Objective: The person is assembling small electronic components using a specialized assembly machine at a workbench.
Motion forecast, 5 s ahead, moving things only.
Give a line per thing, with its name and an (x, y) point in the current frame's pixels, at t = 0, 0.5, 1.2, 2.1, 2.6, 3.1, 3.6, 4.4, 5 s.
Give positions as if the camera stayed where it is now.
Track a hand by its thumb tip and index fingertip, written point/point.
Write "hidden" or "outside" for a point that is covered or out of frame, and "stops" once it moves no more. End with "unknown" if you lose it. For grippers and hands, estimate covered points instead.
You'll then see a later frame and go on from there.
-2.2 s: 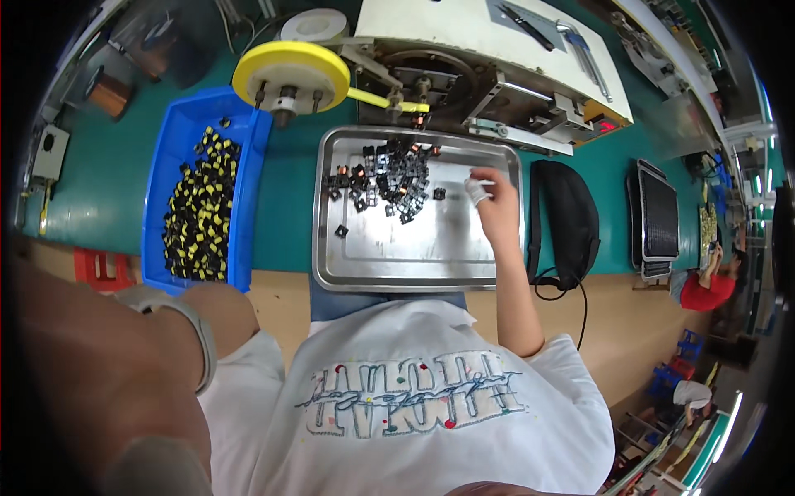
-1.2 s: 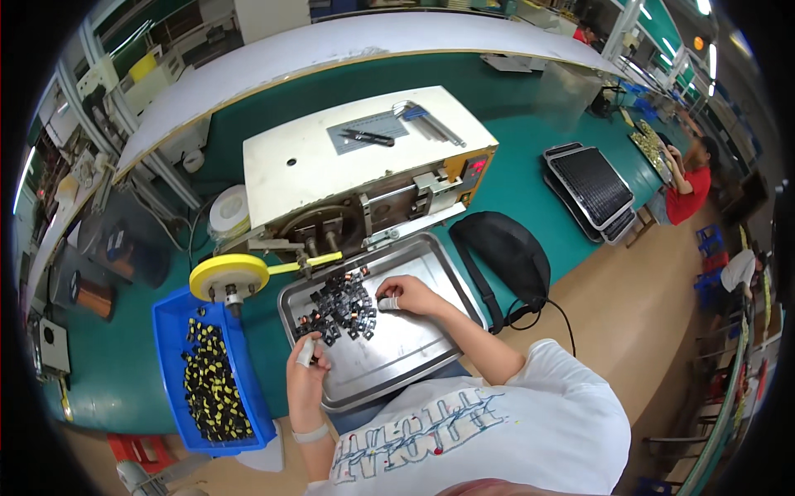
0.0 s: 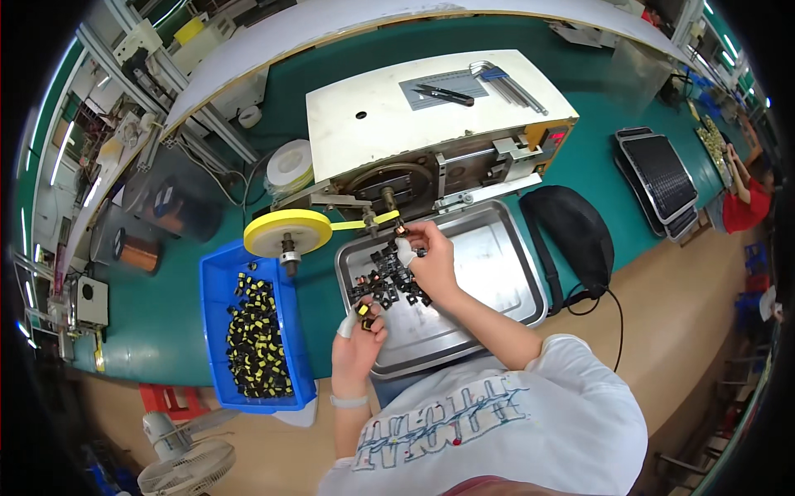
small black coil component: (363, 310) (360, 315) (397, 249) hidden hidden hidden hidden hidden hidden
small black coil component: hidden hidden (429, 235) (397, 230) (399, 228) (398, 234) hidden hidden hidden
small black coil component: hidden hidden hidden hidden (410, 247) (438, 244) (409, 232) (399, 225) (400, 232)
handful of yellow-taped components: hidden hidden hidden (376, 298) (376, 302) (399, 257) (395, 284) (372, 308) (401, 250)
left hand: (353, 311)/(370, 301) (345, 315)/(357, 305) (380, 232)/(393, 228) (361, 288)/(375, 286) (357, 287)/(367, 288) (386, 236)/(403, 227) (384, 270)/(401, 263) (358, 288)/(366, 288) (385, 228)/(404, 226)
right hand: (401, 247)/(406, 230) (409, 247)/(413, 224) (431, 259)/(431, 244) (407, 237)/(408, 233) (416, 241)/(404, 246) (447, 248)/(442, 241) (419, 237)/(414, 230) (411, 243)/(408, 234) (444, 259)/(442, 248)

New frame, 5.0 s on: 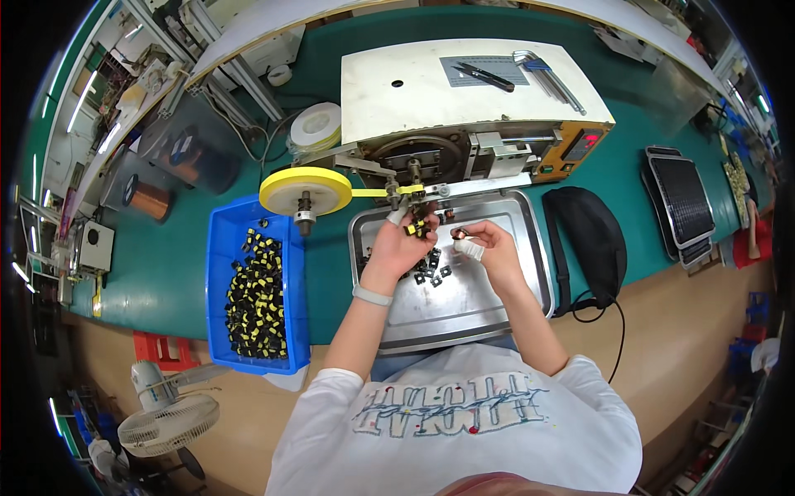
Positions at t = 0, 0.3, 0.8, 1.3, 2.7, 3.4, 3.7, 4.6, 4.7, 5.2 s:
small black coil component: (458, 233) (461, 230) (422, 209) (424, 201) hidden hidden hidden hidden hidden hidden
small black coil component: hidden hidden hidden hidden hidden hidden hidden (442, 219) (429, 209) (414, 205)
handful of yellow-taped components: (417, 227) (412, 243) (366, 286) (362, 289) (384, 262) (368, 265) (379, 255) (404, 255) (394, 260) (377, 266)
left hand: (404, 203)/(423, 203) (406, 225)/(422, 226) (357, 275)/(370, 259) (346, 271)/(362, 267) (374, 248)/(389, 241) (352, 249)/(365, 245) (368, 233)/(380, 229) (400, 238)/(418, 227) (386, 241)/(405, 228) (368, 251)/(383, 237)
right hand: (460, 242)/(460, 231) (460, 240)/(464, 234) (425, 219)/(428, 207) (422, 210)/(428, 197) (432, 219)/(434, 211) (427, 213)/(425, 204) (441, 260)/(450, 239) (436, 244)/(447, 217) (425, 234)/(436, 207) (405, 222)/(424, 201)

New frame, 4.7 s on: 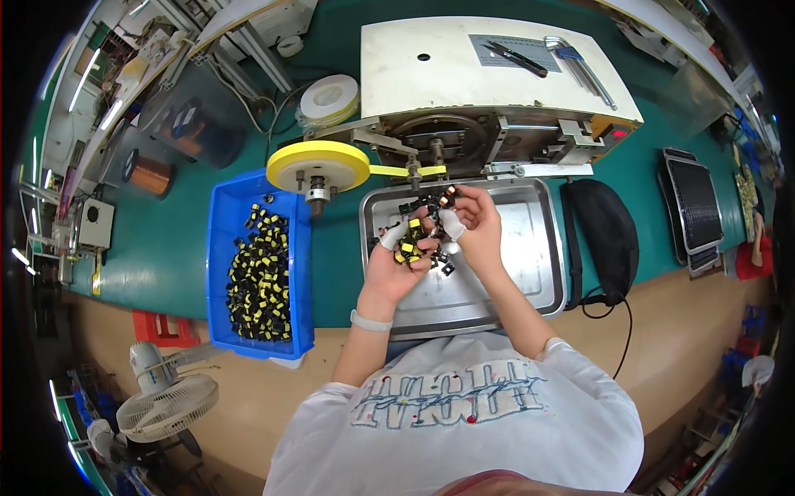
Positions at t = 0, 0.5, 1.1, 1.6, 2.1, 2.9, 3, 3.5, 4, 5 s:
small black coil component: (448, 192) (433, 187) (430, 192) (441, 193) hidden hidden hidden hidden hidden hidden
handful of yellow-taped components: (409, 243) (390, 249) (412, 232) (438, 220) (266, 303) hidden hidden hidden hidden hidden
small black coil component: hidden hidden (458, 210) (490, 209) (445, 182) (440, 184) (440, 184) (443, 189) (390, 236) (423, 213)
small black coil component: hidden hidden hidden hidden hidden (472, 237) (476, 234) (484, 211) (443, 184) (441, 182)
left hand: (401, 223)/(422, 210) (381, 233)/(398, 219) (401, 208)/(413, 205) (430, 195)/(449, 198) (246, 289)/(258, 277) (360, 224)/(381, 213) (400, 209)/(419, 203) (428, 193)/(445, 186) (381, 238)/(392, 227) (416, 194)/(433, 188)
right hand: (443, 218)/(455, 191) (422, 204)/(443, 183) (464, 218)/(455, 208) (485, 218)/(489, 209) (435, 196)/(446, 186) (483, 232)/(469, 227) (488, 233)/(477, 226) (490, 214)/(489, 210) (444, 196)/(445, 189) (458, 238)/(456, 220)

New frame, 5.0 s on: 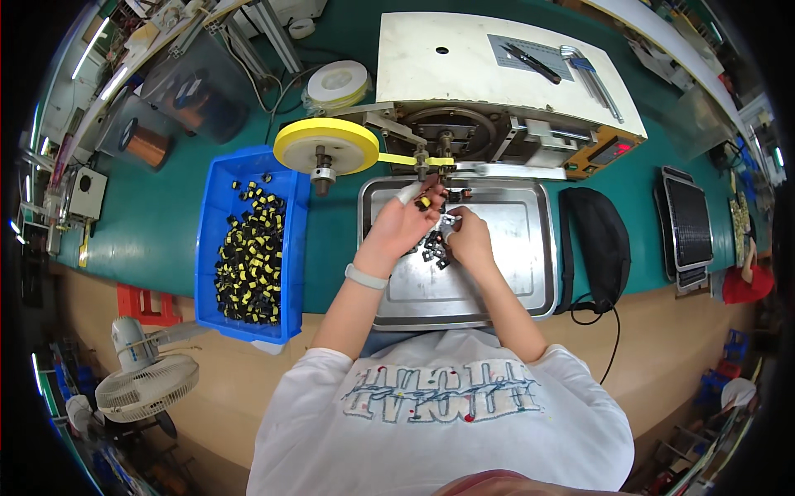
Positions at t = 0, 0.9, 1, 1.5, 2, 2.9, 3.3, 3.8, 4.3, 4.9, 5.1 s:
small black coil component: (455, 222) (446, 176) (445, 176) (444, 177) (443, 179) hidden hidden hidden hidden hidden hidden
small black coil component: hidden hidden hidden (462, 198) (480, 204) (447, 175) (447, 173) (446, 172) hidden hidden hidden
small black coil component: hidden hidden hidden hidden hidden hidden hidden (473, 200) (446, 182) (446, 171) (444, 172)
small black coil component: hidden hidden hidden hidden hidden hidden hidden (486, 213) (464, 202) (449, 195) (450, 200)
handful of yellow-taped components: hidden (407, 230) (407, 234) (414, 235) (446, 193) (399, 240) (399, 242) (443, 195) (400, 235) (392, 242) (398, 237)
left hand: (418, 184)/(435, 180) (391, 213)/(414, 211) (390, 221)/(418, 219) (398, 216)/(426, 222) (435, 173)/(453, 174) (381, 221)/(398, 224) (391, 218)/(411, 210) (433, 172)/(454, 170) (390, 217)/(407, 214) (385, 220)/(387, 226) (392, 213)/(404, 207)
right hand: (454, 233)/(454, 215) (452, 195)/(446, 173) (451, 190)/(448, 167) (471, 214)/(471, 198) (486, 213)/(486, 203) (451, 184)/(452, 175) (459, 207)/(460, 186) (480, 214)/(475, 196) (454, 200)/(450, 181) (448, 205)/(453, 190) (464, 216)/(462, 198)

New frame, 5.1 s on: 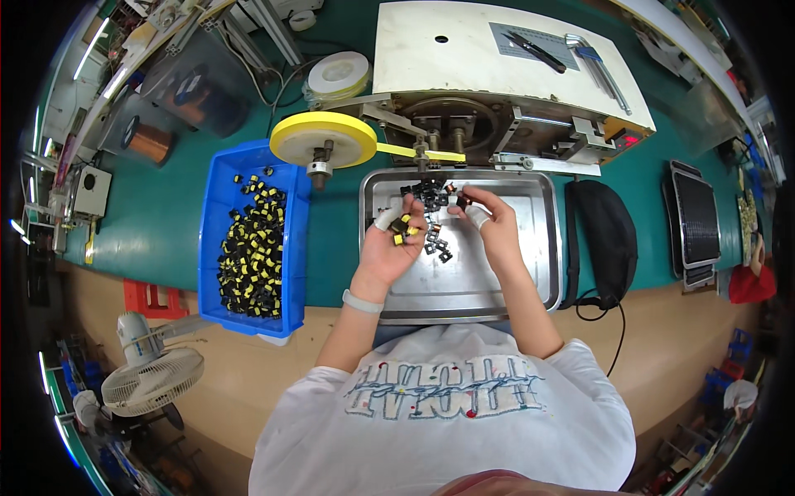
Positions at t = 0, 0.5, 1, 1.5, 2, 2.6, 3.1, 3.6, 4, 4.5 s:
small black coil component: (455, 192) (489, 210) (450, 173) (449, 166) (448, 166) (446, 172) hidden hidden hidden hidden
small black coil component: hidden hidden hidden hidden hidden hidden (459, 182) (450, 169) stops
handful of yellow-taped components: (401, 229) (440, 190) (403, 237) (393, 240) (392, 241) (432, 197) (418, 233) (387, 242) (397, 230) (442, 188)
small black coil component: hidden hidden hidden hidden hidden hidden hidden hidden (451, 192) (485, 211)
left hand: (395, 206)/(406, 199) (431, 165)/(452, 161) (399, 216)/(418, 207) (384, 220)/(398, 211) (380, 220)/(393, 215) (423, 174)/(442, 170) (409, 205)/(426, 210) (376, 215)/(387, 217) (387, 205)/(404, 196) (434, 164)/(454, 166)
right hand: (468, 209)/(466, 190) (490, 219)/(495, 206) (453, 184)/(457, 171) (446, 176)/(453, 164) (447, 222)/(440, 208) (454, 218)/(446, 205) (450, 193)/(464, 184) (437, 176)/(454, 169) (448, 211)/(449, 194) (478, 220)/(485, 205)

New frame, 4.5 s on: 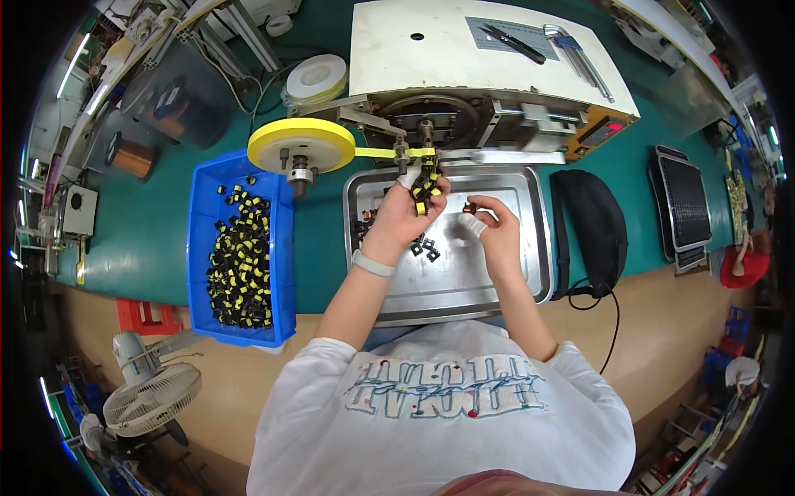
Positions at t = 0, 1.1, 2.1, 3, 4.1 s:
small black coil component: (470, 207) (428, 165) (428, 165) (428, 162) (389, 216)
small black coil component: hidden hidden (475, 208) (476, 204) (488, 185)
left hand: (415, 163)/(435, 164) (220, 261)/(216, 251) (431, 212)/(425, 181) (413, 170)/(428, 165) (379, 208)/(395, 205)
right hand: (462, 217)/(469, 201) (439, 195)/(444, 173) (474, 219)/(474, 203) (479, 214)/(481, 200) (477, 183)/(484, 176)

